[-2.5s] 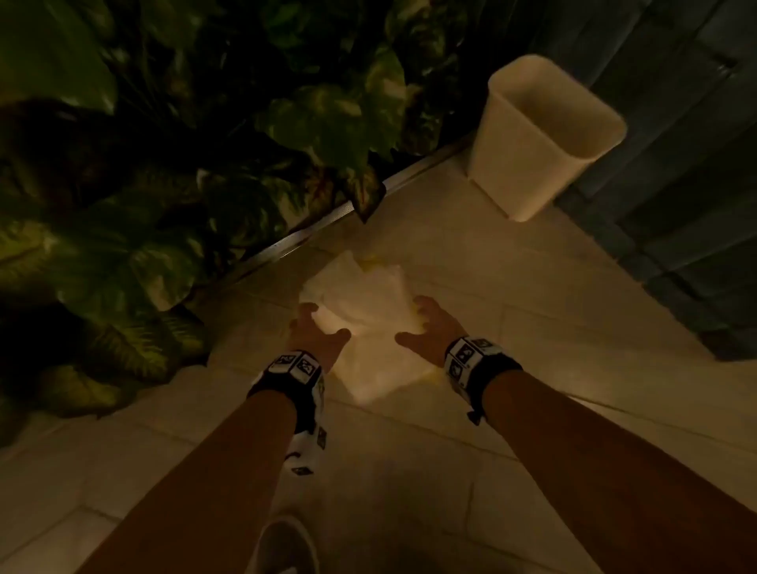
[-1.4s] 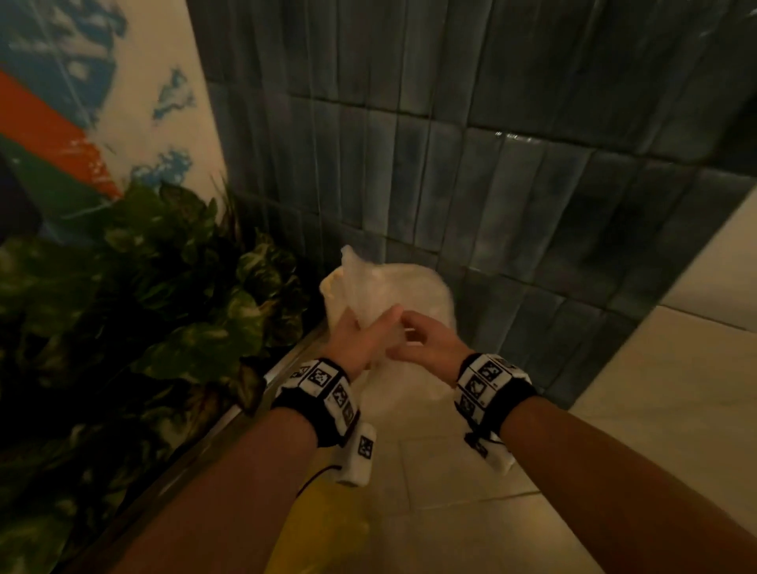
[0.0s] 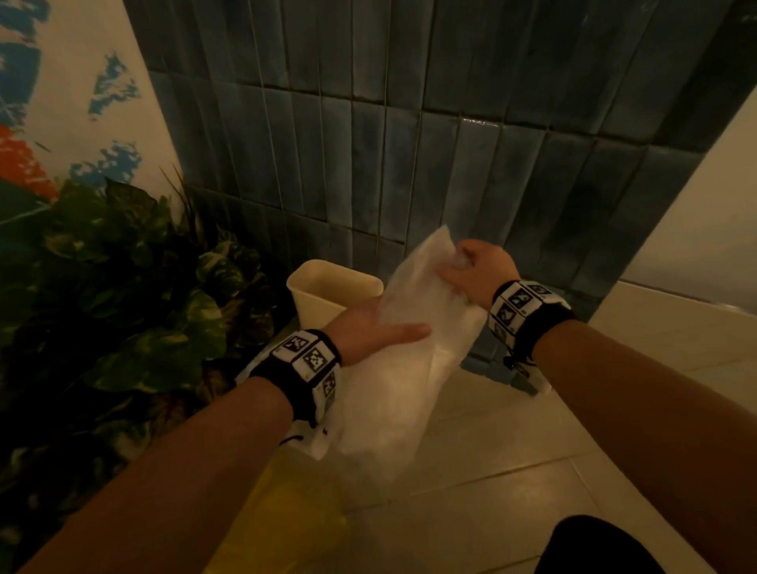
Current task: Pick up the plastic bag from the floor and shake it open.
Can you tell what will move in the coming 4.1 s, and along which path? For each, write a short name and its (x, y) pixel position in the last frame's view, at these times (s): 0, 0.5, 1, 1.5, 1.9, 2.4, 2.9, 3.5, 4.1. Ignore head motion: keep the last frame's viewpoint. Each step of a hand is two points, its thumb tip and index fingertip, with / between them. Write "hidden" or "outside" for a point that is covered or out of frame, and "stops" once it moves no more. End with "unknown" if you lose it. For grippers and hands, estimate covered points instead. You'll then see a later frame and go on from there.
translucent white plastic bag: (402, 355) (400, 297) (427, 362) (414, 380) (474, 368) (433, 330) (411, 282) (393, 246) (388, 262)
left hand: (433, 327)/(417, 304) (390, 246)/(388, 251) (426, 300)/(379, 235) (322, 326)/(268, 249) (489, 334)/(471, 324) (381, 254)/(391, 247) (290, 181)/(292, 192) (364, 213)/(306, 176) (323, 224)/(227, 163)
right hand: (436, 264)/(446, 265) (398, 375)/(399, 283) (407, 277)/(409, 274) (494, 260)/(498, 271) (481, 218)/(492, 215) (494, 253)/(488, 245) (543, 186)/(542, 196) (490, 102)/(461, 127) (455, 224)/(452, 245)

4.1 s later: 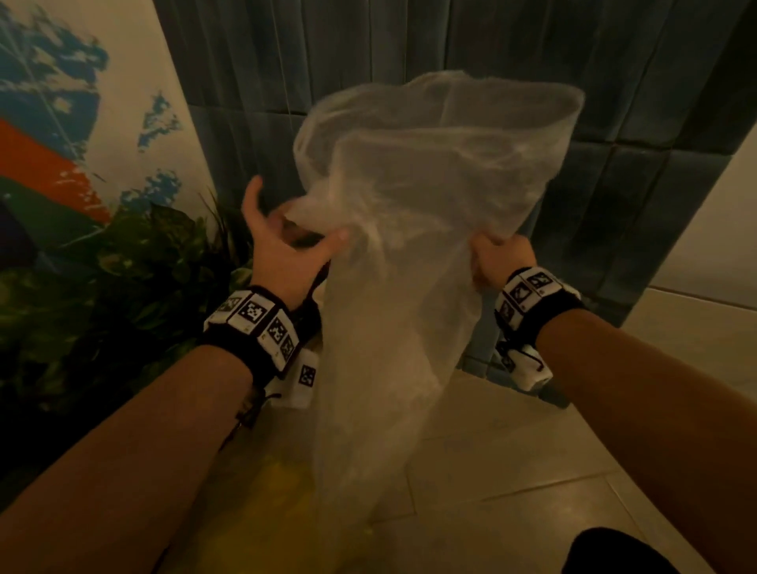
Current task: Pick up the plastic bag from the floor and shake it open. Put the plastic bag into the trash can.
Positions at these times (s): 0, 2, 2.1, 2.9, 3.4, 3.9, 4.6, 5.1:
translucent white plastic bag: (408, 272) (392, 286) (403, 286) (454, 262) (397, 287) (423, 282) (467, 284) (507, 272)
cream plastic trash can: (355, 309) (355, 309) (355, 309) (355, 309) (355, 309) (355, 309) (366, 330) (406, 396)
left hand: (346, 238)/(260, 186) (344, 253)/(336, 267) (388, 285)/(365, 274) (458, 258)/(431, 247) (404, 316)/(408, 304) (348, 322)/(347, 301) (365, 338)/(365, 345) (401, 398)/(400, 388)
right hand: (473, 234)/(470, 254) (482, 252)/(487, 256) (469, 239)/(474, 248) (438, 268)/(437, 256) (377, 289)/(398, 292) (411, 271)/(434, 266) (469, 254)/(495, 241) (525, 237)/(545, 232)

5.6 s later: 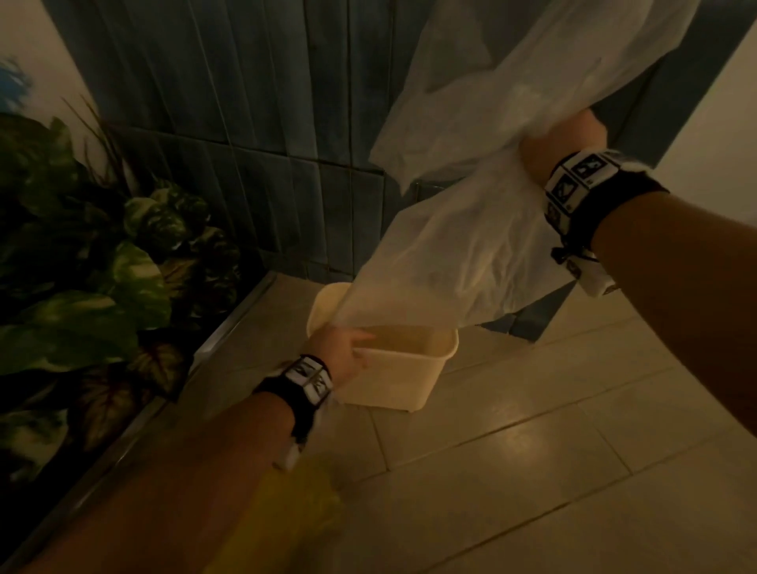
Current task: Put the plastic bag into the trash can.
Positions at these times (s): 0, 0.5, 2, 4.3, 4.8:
translucent white plastic bag: (491, 178) (410, 173) (401, 214) hidden (378, 287)
left hand: (365, 358)/(371, 339) (372, 321)/(370, 307) (388, 248)/(375, 247) unknown
right hand: (532, 126)/(538, 135) (419, 163)/(427, 167) (388, 317)/(420, 266) unknown

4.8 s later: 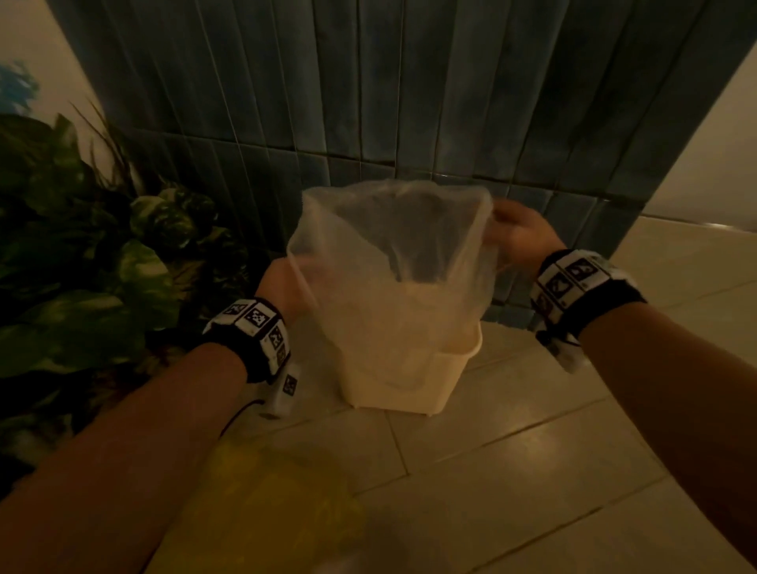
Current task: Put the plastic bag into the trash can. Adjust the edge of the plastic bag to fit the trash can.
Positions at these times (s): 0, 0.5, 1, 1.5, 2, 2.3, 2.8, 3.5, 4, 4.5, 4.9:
translucent white plastic bag: (396, 278) (394, 306) (387, 300) (394, 305) (401, 319) (406, 329) (405, 329) (405, 337) (406, 338) (399, 334) (401, 330)
left hand: (313, 291)/(312, 282) (328, 319)/(318, 302) (293, 223)/(287, 225) (332, 274)/(336, 238) (309, 327)/(311, 300) (326, 349)/(320, 343) (333, 350)/(302, 328) (336, 388)/(328, 376) (270, 330)/(277, 321) (386, 369)/(382, 339) (370, 377)/(342, 347)
right hand: (467, 223)/(467, 210) (450, 313)/(453, 317) (449, 255)/(458, 243) (427, 262)/(422, 241) (497, 307)/(493, 305) (496, 328)/(491, 323) (486, 341)/(490, 349) (488, 390)/(494, 395) (538, 361)/(539, 349) (398, 375)/(404, 330) (417, 368)/(438, 355)

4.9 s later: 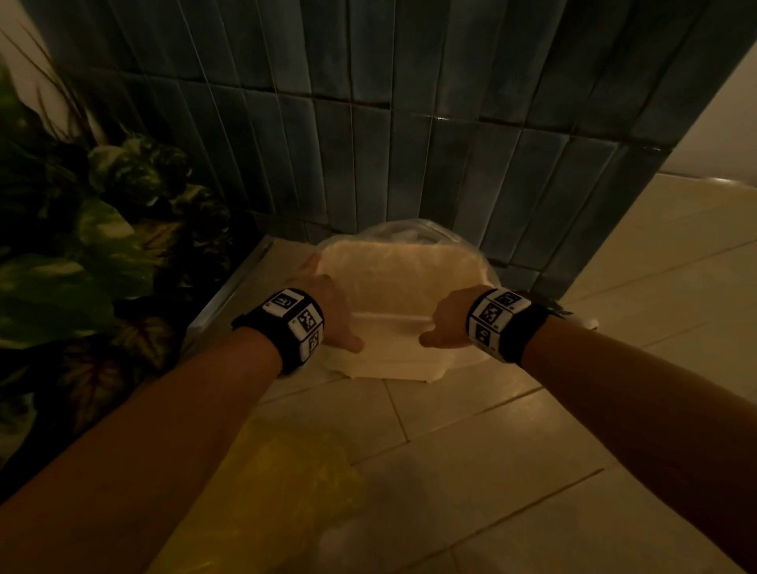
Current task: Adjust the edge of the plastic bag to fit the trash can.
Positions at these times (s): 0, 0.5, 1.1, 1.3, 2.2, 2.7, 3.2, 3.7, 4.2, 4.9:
translucent white plastic bag: (400, 293) (400, 295) (411, 316) (411, 314) (407, 318) (406, 310) (410, 311) (420, 312) (419, 312) (406, 316)
left hand: (368, 345)/(335, 313) (367, 246)/(370, 227) (338, 256)/(339, 248) (356, 242)/(360, 224) (376, 324)/(360, 243) (369, 337)/(366, 328) (350, 349)/(339, 325) (434, 346)/(420, 355) (442, 357)/(431, 345) (317, 348)/(320, 353)
right hand: (418, 334)/(439, 320) (417, 248)/(418, 231) (456, 278)/(462, 256) (439, 258)/(446, 230) (375, 300)/(376, 294) (396, 341)/(391, 330) (453, 356)/(441, 332) (487, 317)/(468, 326) (513, 332)/(486, 270) (488, 370)/(490, 373)

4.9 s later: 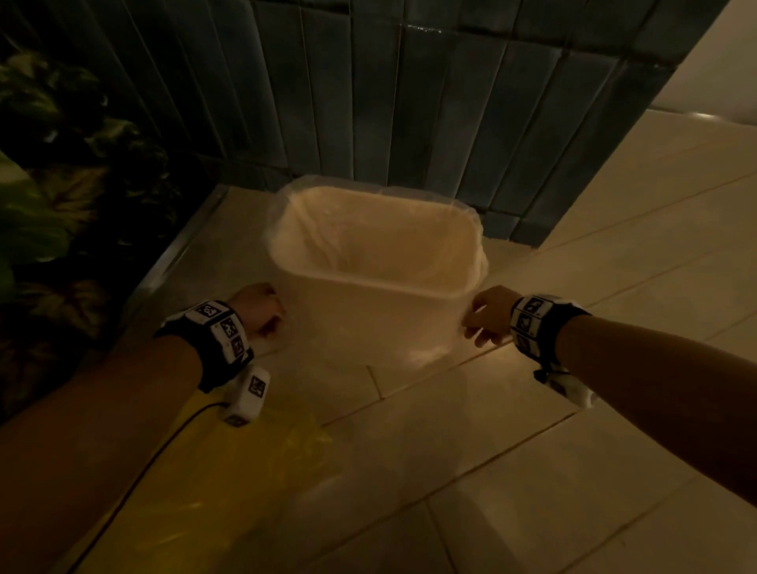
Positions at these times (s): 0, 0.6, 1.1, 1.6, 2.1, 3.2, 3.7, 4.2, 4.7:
translucent white plastic bag: (376, 270) (376, 266) (376, 265) (373, 265) (373, 265) (365, 286) (378, 279) stops
left hand: (279, 309)/(284, 314) (281, 316)/(284, 310) (277, 318)/(277, 313) (274, 306)/(246, 266) (332, 298)/(327, 254) (297, 229)/(278, 212) (293, 233)/(277, 215) (314, 222)/(319, 201) (297, 231)/(298, 208)
right hand: (465, 324)/(467, 327) (450, 324)/(446, 323) (446, 351)/(449, 329) (466, 347)/(469, 313) (369, 271)/(376, 240) (300, 245)/(286, 211) (347, 244)/(366, 212) (362, 241)/(382, 214) (399, 233)/(418, 198)

